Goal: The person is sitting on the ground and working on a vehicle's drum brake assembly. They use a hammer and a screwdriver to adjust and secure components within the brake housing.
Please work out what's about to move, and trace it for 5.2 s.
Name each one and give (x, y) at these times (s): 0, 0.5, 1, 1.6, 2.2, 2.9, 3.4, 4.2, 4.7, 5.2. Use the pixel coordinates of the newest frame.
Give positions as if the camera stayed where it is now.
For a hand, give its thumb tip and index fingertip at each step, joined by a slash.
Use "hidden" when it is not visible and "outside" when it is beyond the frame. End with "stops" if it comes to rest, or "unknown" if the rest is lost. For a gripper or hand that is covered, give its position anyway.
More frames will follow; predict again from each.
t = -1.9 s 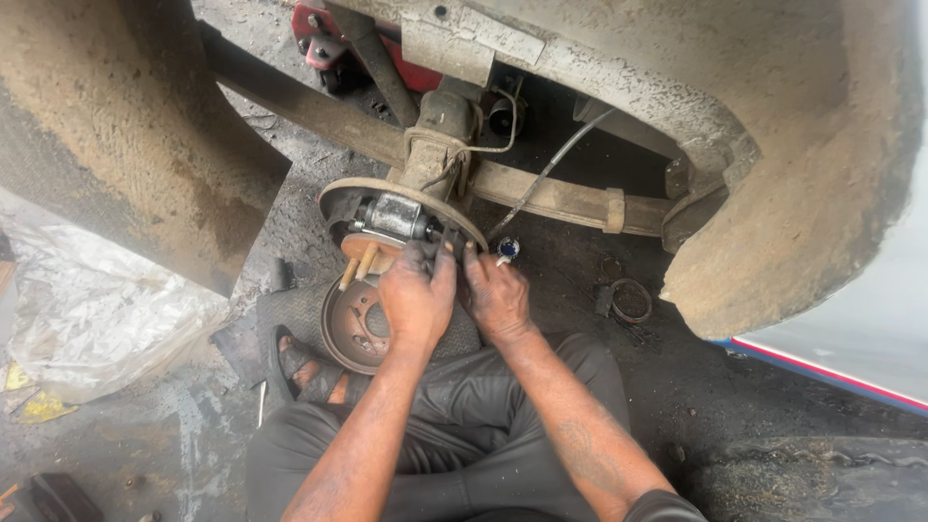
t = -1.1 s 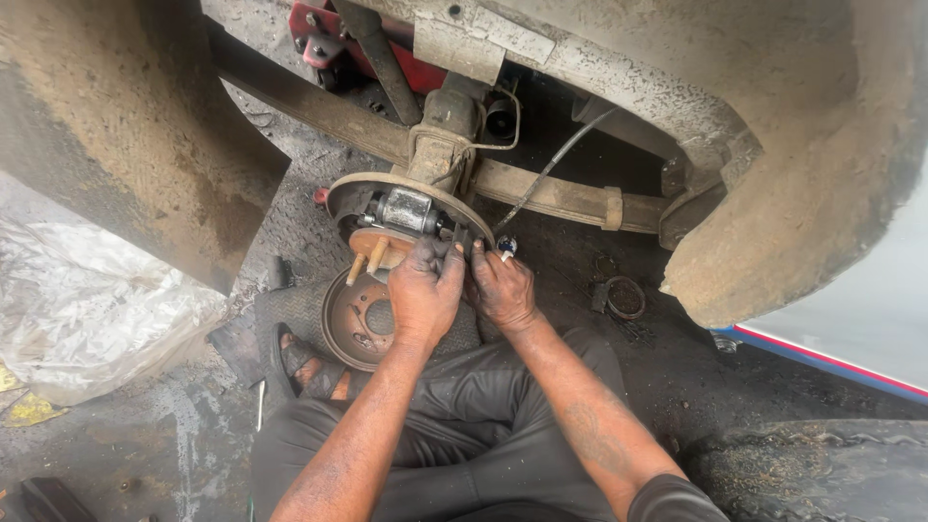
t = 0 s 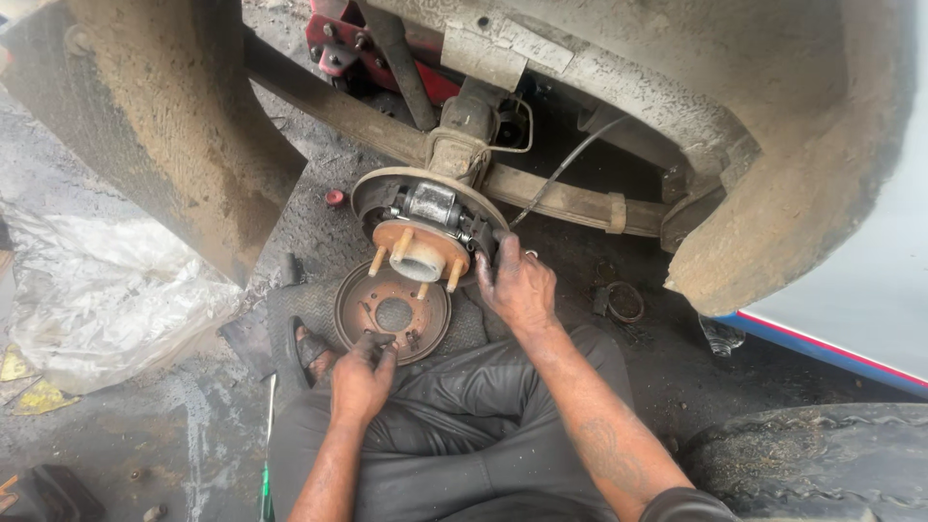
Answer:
curved dark brake shoe with lever: (483, 242) (480, 248) (481, 251) (482, 252) (489, 247) (482, 248) (486, 244) (484, 227) (470, 233) (508, 228)
left hand: (392, 351)/(385, 342) (392, 352)/(384, 343) (395, 352)/(387, 345) (394, 351)/(386, 340) (396, 352)/(389, 342) (397, 349)/(389, 340) (395, 347)/(388, 338) (201, 453)/(188, 453) outside outside
right hand: (480, 258)/(499, 234) (472, 279)/(496, 259) (471, 277)/(492, 270) (470, 290)/(492, 264) (483, 275)/(506, 255) (469, 287)/(494, 253) (487, 267)/(509, 224) (477, 247)/(504, 207) (481, 229)/(478, 237) (497, 250)/(523, 206)

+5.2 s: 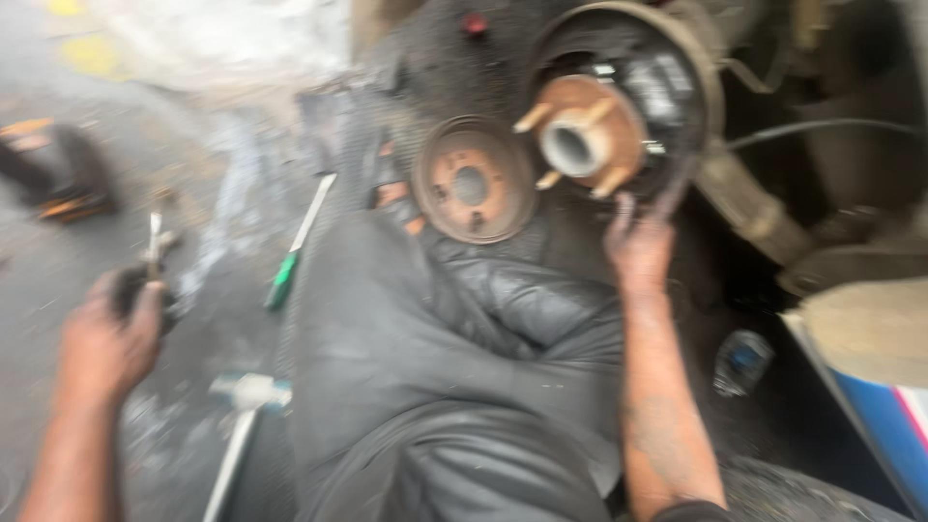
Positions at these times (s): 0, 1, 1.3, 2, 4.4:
metal-handled hammer with teal head: (241, 428) hidden hidden hidden (195, 348)
long bare steel screwdriver rod: (154, 261) outside outside outside outside
curved dark brake shoe with lever: (655, 181) (633, 169) (637, 174) hidden (605, 188)
left hand: (155, 288)/(145, 275) (625, 123)/(632, 103) (646, 119)/(645, 104) (639, 124)/(657, 99) (235, 391)/(223, 387)
right hand: (625, 196)/(690, 167) (608, 188)/(662, 141) (609, 186)/(661, 144) (808, 82)/(830, 34) outside

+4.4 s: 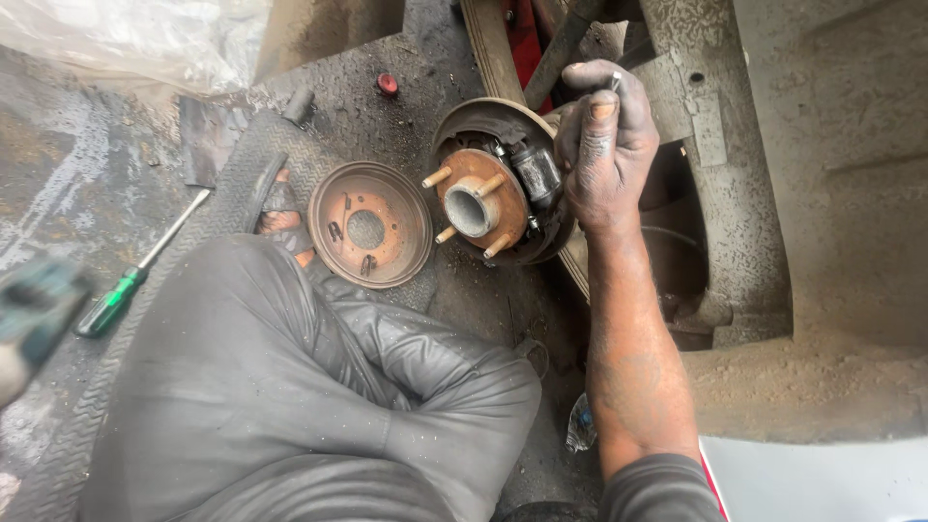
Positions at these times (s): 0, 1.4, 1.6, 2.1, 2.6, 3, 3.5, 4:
metal-handled hammer with teal head: (29, 326) (627, 95) (563, 180) (551, 166) (517, 157) (601, 89) (669, 163) (692, 136)
left hand: (67, 389)/(46, 383) (584, 180)/(569, 164) (556, 224)/(529, 202) (557, 212)/(531, 211) (533, 184)/(511, 163) (597, 154)/(601, 108) (637, 229)/(609, 182) (666, 203)/(639, 157)
right hand: (602, 99)/(574, 80) (607, 138)/(588, 126) (623, 133)/(597, 111) (581, 162)/(562, 142) (587, 168)/(575, 123) (630, 152)/(590, 118) (629, 181)/(602, 137) (626, 191)/(589, 133)

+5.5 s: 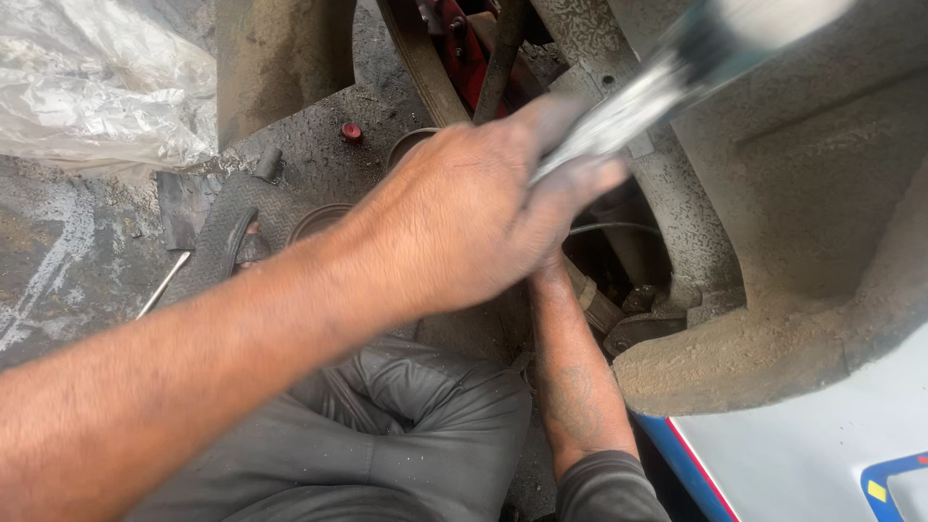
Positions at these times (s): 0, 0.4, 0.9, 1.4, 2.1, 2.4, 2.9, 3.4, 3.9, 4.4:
metal-handled hammer with teal head: (609, 125) (616, 80) (631, 63) (543, 136) (446, 217) (574, 149) (525, 139) (527, 174) (157, 188) (191, 313)
long bare steel screwdriver rod: hidden hidden hidden (577, 145) (578, 155) (576, 159) (572, 165) (592, 161) (591, 175) (580, 194)
left hand: (615, 173)/(584, 145) (614, 126)/(589, 118) (668, 91)/(630, 107) unknown
right hand: (560, 171)/(515, 142) (546, 163)/(522, 148) (554, 175)/(526, 147) (562, 161)/(534, 174) (560, 169)/(532, 166) (545, 171)/(532, 152) (544, 166)/(536, 159) (562, 164)/(558, 153) (565, 179)/(574, 159) (578, 199)/(545, 194)

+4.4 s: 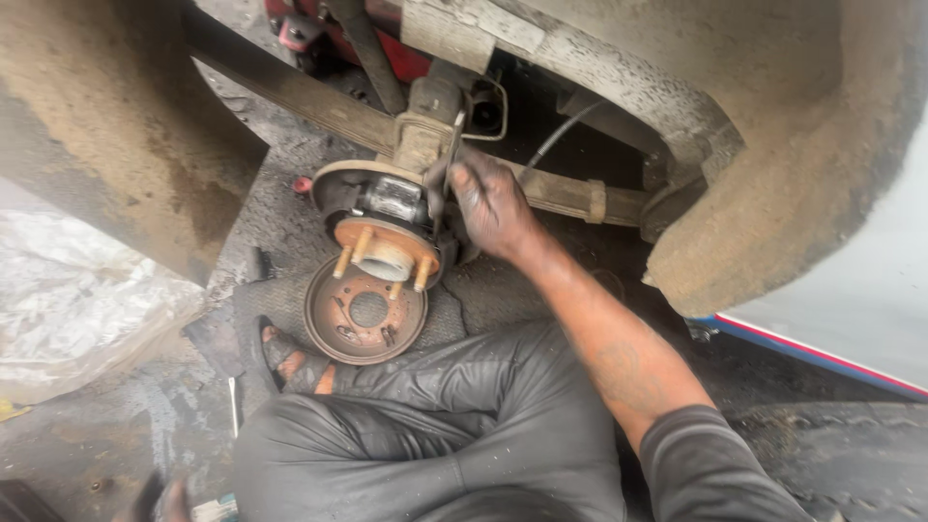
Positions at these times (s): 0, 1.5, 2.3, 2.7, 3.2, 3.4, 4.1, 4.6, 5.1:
long bare steel screwdriver rod: (451, 160) (364, 156) (388, 178) (432, 224) (187, 325) (190, 320) (235, 353) (295, 312) (289, 316)
curved dark brake shoe with lever: (451, 249) (451, 249) (450, 258) (455, 259) (459, 247) (446, 250) (444, 265) (454, 274) (468, 291)
left hand: (167, 472)/(143, 464) (372, 153)/(358, 124) (356, 137)/(337, 116) (401, 171)/(382, 147) (73, 375)/(50, 371) (106, 377)/(73, 378) (297, 265)/(277, 248) (356, 269)/(348, 261) (341, 270)/(337, 274)
right hand: (446, 170)/(425, 181) (438, 300)/(476, 269) (438, 297)/(466, 264) (439, 298)/(464, 257) (456, 284)/(471, 256) (451, 290)/(476, 259) (453, 289)/(464, 264) (446, 294)/(461, 256) (468, 297)/(472, 270)

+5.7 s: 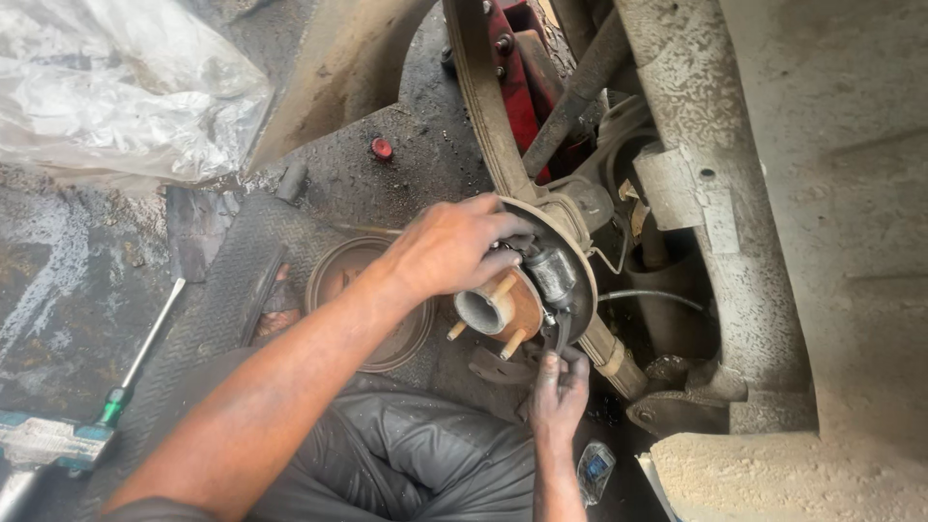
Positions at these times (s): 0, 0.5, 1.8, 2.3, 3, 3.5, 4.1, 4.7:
long bare steel screwdriver rod: (389, 232) (437, 175) (444, 175) (453, 187) (451, 185) (462, 194) (388, 337) hidden
curved dark brake shoe with lever: (548, 355) (547, 342) (537, 337) (547, 338) (542, 322) (530, 303) (519, 304) (522, 303)
curved dark brake shoe: (508, 232) (516, 221) (507, 224) (514, 227) (517, 213) (531, 208) (521, 217) (521, 217)
left hand: (511, 264)/(526, 231) (512, 251)/(514, 239) (499, 250)/(503, 239) (509, 255)/(529, 234) (520, 243)/(536, 221) (545, 239)/(555, 219) (512, 346)/(523, 268) (523, 345)/(527, 276)
right hand: (541, 357)/(550, 349) (537, 346)/(549, 346) (530, 338)/(570, 323) (544, 334)/(569, 324) (541, 314)/(557, 315) (523, 308)/(537, 310) (510, 304)/(532, 303) (500, 310)/(536, 303)

